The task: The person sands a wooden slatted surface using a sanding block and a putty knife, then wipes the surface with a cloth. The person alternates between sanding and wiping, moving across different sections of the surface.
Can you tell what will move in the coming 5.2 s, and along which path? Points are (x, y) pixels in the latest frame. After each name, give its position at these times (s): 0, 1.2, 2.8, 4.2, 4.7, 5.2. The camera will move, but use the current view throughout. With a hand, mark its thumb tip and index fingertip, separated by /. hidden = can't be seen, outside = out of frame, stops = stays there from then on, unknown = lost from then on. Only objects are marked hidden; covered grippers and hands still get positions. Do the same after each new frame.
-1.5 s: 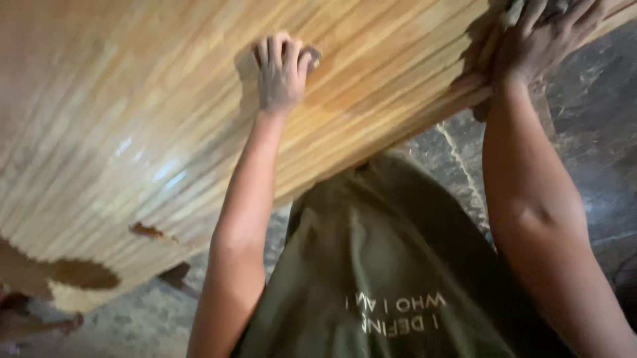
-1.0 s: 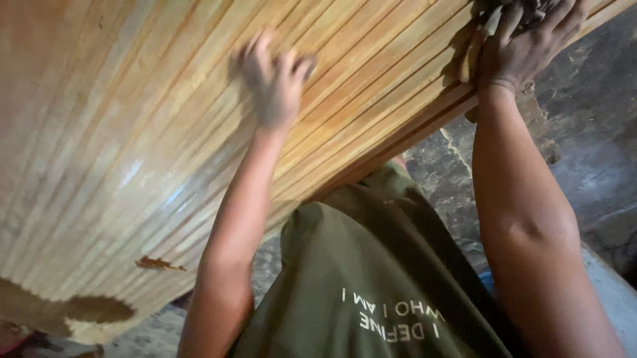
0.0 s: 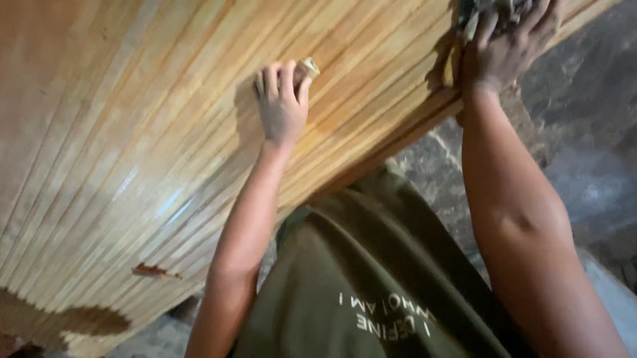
small folded piece of sandpaper: (306, 70) (319, 45) outside (284, 82) (257, 105) (266, 107)
left hand: (309, 79)/(294, 67) (333, 35)/(325, 34) outside (298, 71)/(289, 71) (269, 97)/(257, 98) (279, 93)/(264, 97)
right hand: (496, 11)/outside (497, 1)/outside (495, 6)/outside outside (366, 38)/outside (360, 42)/outside

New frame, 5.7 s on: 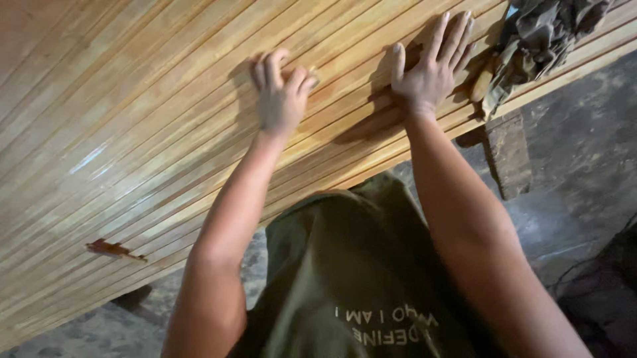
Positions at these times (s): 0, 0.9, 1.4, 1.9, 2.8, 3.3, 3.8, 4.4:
small folded piece of sandpaper: (308, 76) (327, 59) (336, 59) (333, 83) (324, 34) (303, 51) (294, 55) (267, 68)
left hand: (319, 70)/(307, 71) (343, 49)/(332, 45) (345, 56)/(332, 55) (339, 91)/(333, 93) (195, 180)/(178, 200) (202, 180)/(184, 196) (198, 178)/(178, 200) (218, 173)/(204, 189)
right hand: (399, 41)/(451, 11) (405, 39)/(453, 7) (416, 40)/(450, 6) (360, 112)/(352, 90) (307, 56)/(313, 37) (289, 74)/(294, 52) (280, 73)/(283, 48) (265, 87)/(262, 67)

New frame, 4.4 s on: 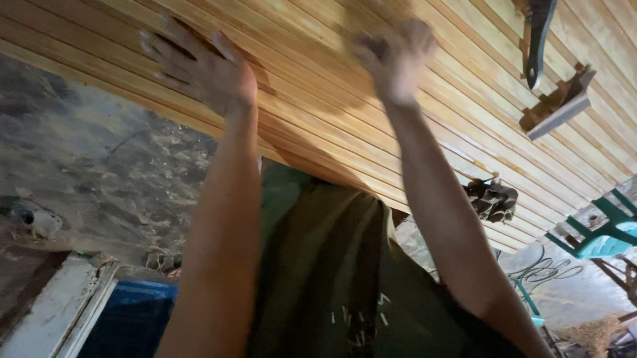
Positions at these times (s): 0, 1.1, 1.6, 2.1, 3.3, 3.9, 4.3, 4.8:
small folded piece of sandpaper: (372, 46) hidden hidden (313, 10) (325, 79) (317, 89) (320, 58) (313, 61)
left hand: (213, 37)/(169, 25) (219, 33)/(169, 23) (223, 35)/(175, 23) (221, 38)/(177, 25) (233, 40)/(186, 11) (322, 100)/(329, 87) (328, 68)/(328, 57) (328, 68)/(325, 58)

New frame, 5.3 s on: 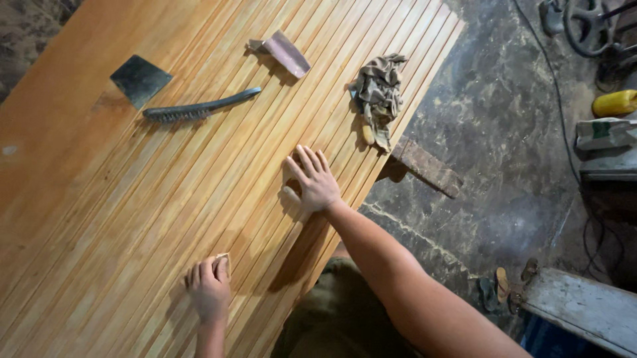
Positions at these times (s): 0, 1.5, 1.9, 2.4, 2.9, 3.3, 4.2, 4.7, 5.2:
small folded piece of sandpaper: (221, 261) (222, 270) (232, 251) (249, 229) (260, 210) (277, 183) hidden hidden (289, 158)
left hand: (226, 258)/(217, 258) (232, 260)/(223, 267) (241, 244)/(233, 247) (258, 220)/(248, 221) (269, 205)/(259, 206) (282, 185)/(277, 186) (287, 166)/(278, 166) (298, 153)/(291, 149) (294, 157)/(286, 154)
right hand: (285, 188)/(289, 157) (298, 193)/(295, 164) (296, 193)/(293, 164) (291, 193)/(292, 164) (302, 180)/(301, 155) (303, 179)/(304, 157) (299, 181)/(303, 157) (299, 185)/(303, 157) (296, 185)/(303, 160)

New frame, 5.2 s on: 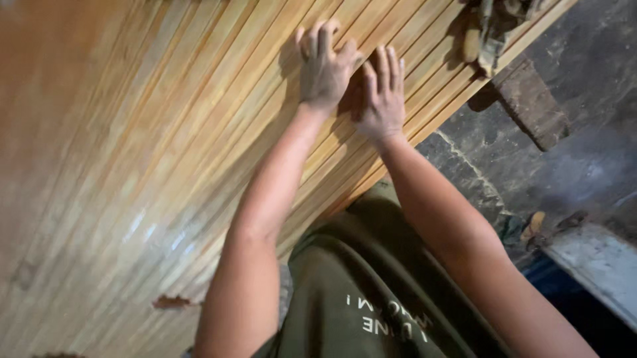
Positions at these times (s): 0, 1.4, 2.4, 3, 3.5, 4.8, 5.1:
small folded piece of sandpaper: (351, 53) (286, 128) (329, 76) (266, 160) (276, 142) (272, 158) (301, 123)
left hand: (359, 55)/(349, 48) (302, 118)/(294, 121) (335, 78)/(329, 77) (275, 158)/(267, 159) (282, 147)/(275, 148) (281, 147)/(280, 150) (303, 128)/(300, 125)
right hand: (352, 92)/(369, 59) (366, 83)/(372, 59) (366, 81)/(373, 57) (369, 78)/(375, 52) (371, 80)/(375, 54) (368, 82)/(372, 55) (368, 85)/(371, 56)

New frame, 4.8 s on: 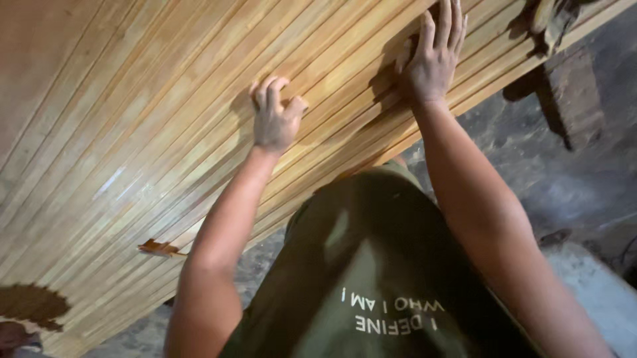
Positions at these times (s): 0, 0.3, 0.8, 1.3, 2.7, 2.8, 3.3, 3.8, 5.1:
small folded piece of sandpaper: (298, 104) (336, 73) (280, 110) (270, 119) (304, 79) (321, 63) (224, 153) (233, 136) (209, 45)
left hand: (309, 95)/(308, 97) (337, 78)/(335, 74) (283, 116)/(278, 115) (273, 120)/(269, 124) (311, 81)/(306, 82) (325, 71)/(320, 69) (233, 148)/(227, 153) (239, 133)/(233, 133) (214, 43)/(204, 38)
right hand: (415, 42)/(428, 10) (414, 46)/(426, 12) (420, 35)/(432, 2) (424, 30)/(435, 0) (420, 28)/outside (417, 28)/outside (415, 29)/(429, 3) (370, 50)/(415, 22) (369, 59)/(410, 27)

